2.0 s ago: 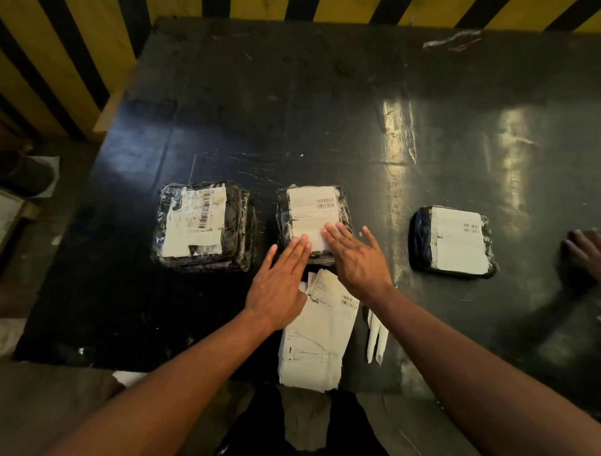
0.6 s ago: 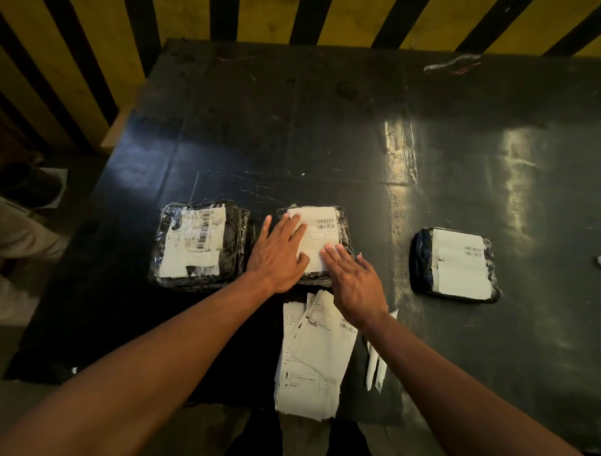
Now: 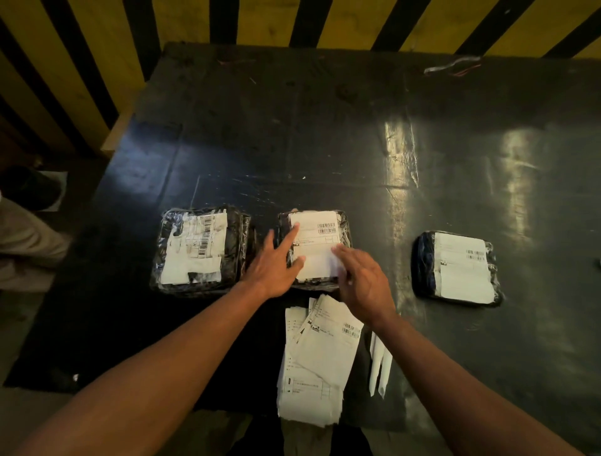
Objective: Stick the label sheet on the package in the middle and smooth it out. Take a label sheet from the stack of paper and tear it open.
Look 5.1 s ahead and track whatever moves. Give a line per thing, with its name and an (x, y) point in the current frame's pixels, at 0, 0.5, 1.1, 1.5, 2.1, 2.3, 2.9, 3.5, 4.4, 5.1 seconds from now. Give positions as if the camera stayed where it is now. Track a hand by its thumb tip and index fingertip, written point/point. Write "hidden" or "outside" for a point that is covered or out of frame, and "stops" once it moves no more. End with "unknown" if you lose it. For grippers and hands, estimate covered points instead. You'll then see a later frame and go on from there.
black wrapped package with white label: (315, 245) (311, 246) (313, 241) (319, 228) (432, 259) (470, 260) (485, 260) (485, 267) stops
stack of white label sheets: (316, 362) (316, 362) (316, 362) (316, 362) (316, 362) (316, 362) (316, 362) (320, 363) (312, 383) (317, 435)
white barcode label sheet: hidden hidden hidden hidden hidden hidden hidden (328, 341) (321, 357) (343, 351)
left hand: (304, 258)/(296, 224) (301, 254)/(290, 221) (307, 234)/(292, 207) (303, 253)/(292, 204) (422, 281)/(406, 234) (458, 285)/(443, 237) (419, 284)/(415, 249) (298, 353)/(285, 318) (291, 347)/(285, 320) (298, 353)/(296, 319)
right hand: (339, 269)/(336, 248) (326, 253)/(329, 224) (329, 236)/(340, 222) (330, 253)/(342, 214) (446, 276)/(462, 241) (486, 275)/(498, 243) (482, 281)/(491, 256) (352, 340)/(366, 336) (333, 355)/(348, 346) (363, 346)/(366, 344)

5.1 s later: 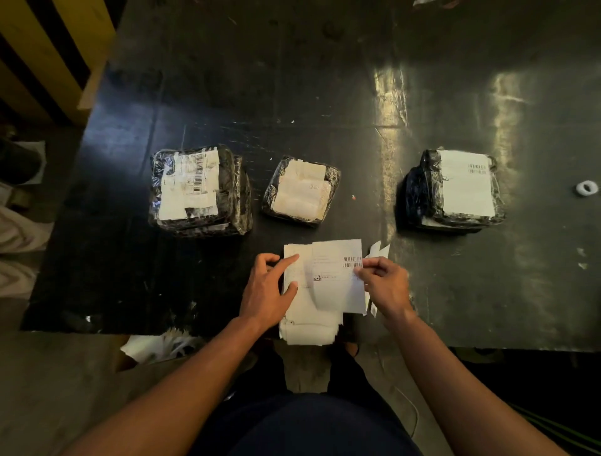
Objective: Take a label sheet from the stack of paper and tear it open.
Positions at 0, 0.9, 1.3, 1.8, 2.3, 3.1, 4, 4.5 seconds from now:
white barcode label sheet: (337, 275) (315, 229) (317, 227) (320, 224) (320, 224) (353, 207) (356, 224) (341, 218)
left hand: (296, 281)/(292, 252) (309, 230)/(321, 198) (314, 232)/(330, 200) (316, 227)/(329, 199) (314, 224)/(327, 195) (350, 217)/(348, 186) (334, 197)/(345, 181) (344, 202)/(334, 179)
right hand: (356, 270)/(358, 268) (376, 196)/(378, 182) (377, 190)/(380, 177) (380, 189)/(386, 175) (381, 187)/(386, 168) (372, 192)/(384, 170) (375, 193)/(361, 190) (348, 200)/(349, 189)

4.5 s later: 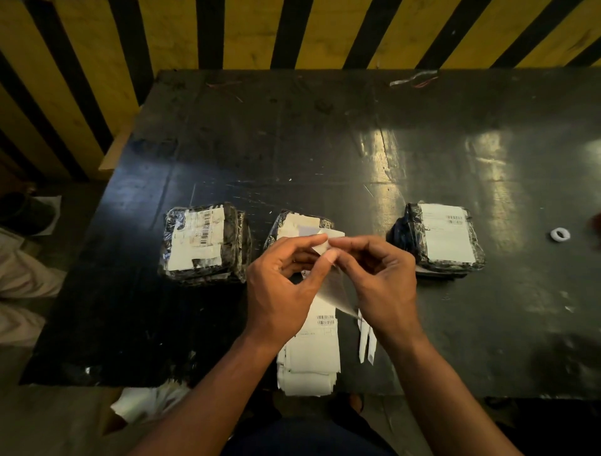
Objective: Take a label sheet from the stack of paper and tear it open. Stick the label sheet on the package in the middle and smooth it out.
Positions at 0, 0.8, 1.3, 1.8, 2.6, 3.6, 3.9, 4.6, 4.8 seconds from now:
white barcode label sheet: (329, 268) (306, 270) (279, 284) (306, 293) (299, 252) (315, 286) (310, 263) (301, 237) (300, 236)
white label backing paper: hidden (358, 269) (402, 291) (373, 319) (376, 305) stops
left hand: (330, 255)/(322, 236) (283, 269)/(275, 252) (263, 275)/(257, 259) (295, 282)/(289, 261) (300, 250)/(285, 235) (294, 291)/(297, 272) (288, 266)/(295, 248) (281, 237)/(284, 223) (281, 237)/(284, 223)
right hand: (334, 253)/(335, 243) (383, 269)/(382, 258) (412, 285)/(414, 274) (370, 314)/(371, 304) (318, 293)/(305, 279) (332, 292)/(338, 278) (327, 264)/(332, 257) (312, 240)/(317, 235) (311, 239)/(316, 234)

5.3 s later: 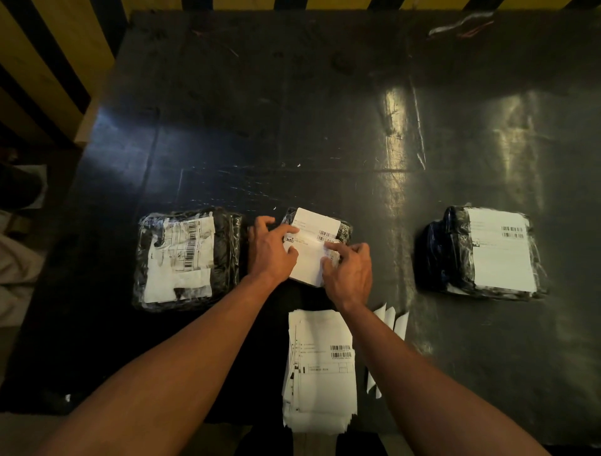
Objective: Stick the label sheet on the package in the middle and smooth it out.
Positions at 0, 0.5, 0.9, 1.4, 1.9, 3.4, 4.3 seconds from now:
left hand: (291, 249)/(293, 229) (303, 266)/(298, 242) (308, 269)/(305, 237) (303, 263)/(304, 237) (302, 264)/(306, 239) (311, 301)/(315, 264) (305, 272)/(294, 237)
right hand: (323, 255)/(331, 242) (332, 260)/(335, 239) (312, 271)/(310, 221) (321, 265)/(314, 233) (325, 284)/(316, 256) (334, 286)/(324, 260) (333, 291)/(326, 259)

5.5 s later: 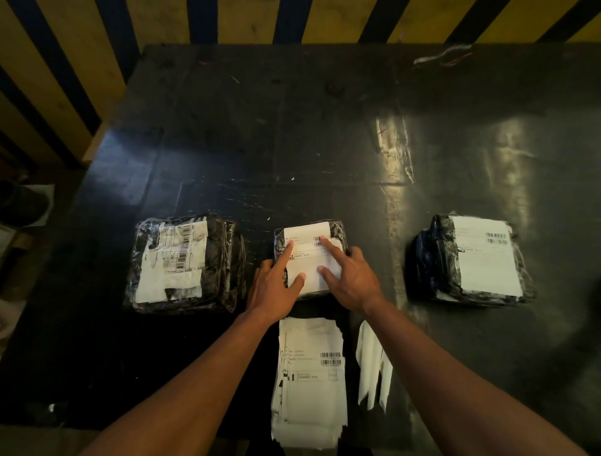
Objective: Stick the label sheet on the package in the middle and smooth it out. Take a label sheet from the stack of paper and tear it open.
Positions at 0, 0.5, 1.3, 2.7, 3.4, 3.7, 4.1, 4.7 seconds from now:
black wrapped package with white label: (311, 258) (416, 239) (507, 257) (508, 262) stops
white barcode label sheet: (311, 258) (417, 239) (513, 254) (514, 261) stops
white barcode label sheet: (315, 371) (315, 371) (315, 371) (339, 364) (319, 369) (321, 391) (310, 391) (318, 387)
left hand: (301, 272)/(287, 238) (401, 256)/(386, 210) (446, 274)/(433, 229) (289, 395)/(285, 351) (311, 385)/(309, 340) (320, 428)/(318, 359) (321, 425)/(325, 363) (337, 432)/(340, 367)
right hand: (319, 265)/(324, 236) (438, 245)/(441, 213) (510, 266)/(516, 240) (358, 374)/(366, 364) (348, 397)/(347, 354) (377, 379)/(371, 352) (419, 363)/(409, 343) (415, 360)/(414, 339)

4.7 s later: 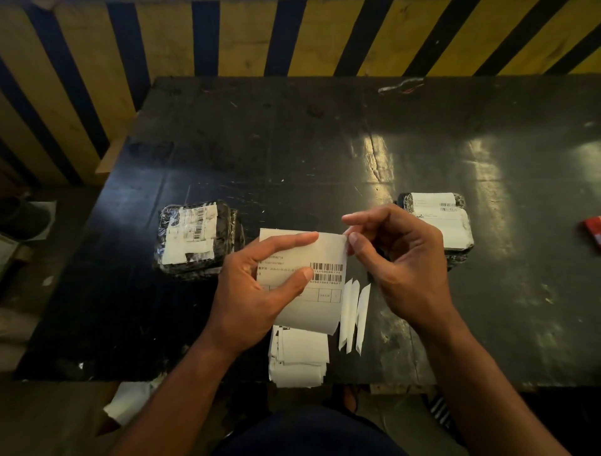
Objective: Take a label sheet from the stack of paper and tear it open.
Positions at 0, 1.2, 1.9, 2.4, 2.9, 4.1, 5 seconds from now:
white barcode label sheet: (301, 280) (349, 271) (332, 261) (320, 248) (290, 260) (307, 295) (295, 259)
white label backing paper: hidden hidden hidden hidden (340, 260) (380, 306) (381, 311)
left hand: (309, 272)/(310, 236) (327, 250)/(325, 235) (309, 246)/(312, 225) (304, 245)/(294, 220) (271, 259)/(260, 237) (293, 282)/(286, 259) (289, 254)/(277, 236)
right hand: (351, 236)/(349, 223) (348, 240)/(352, 233) (335, 247)/(333, 234) (336, 248)/(340, 229) (362, 259)/(367, 243) (370, 311)/(371, 298) (298, 300)/(291, 277)

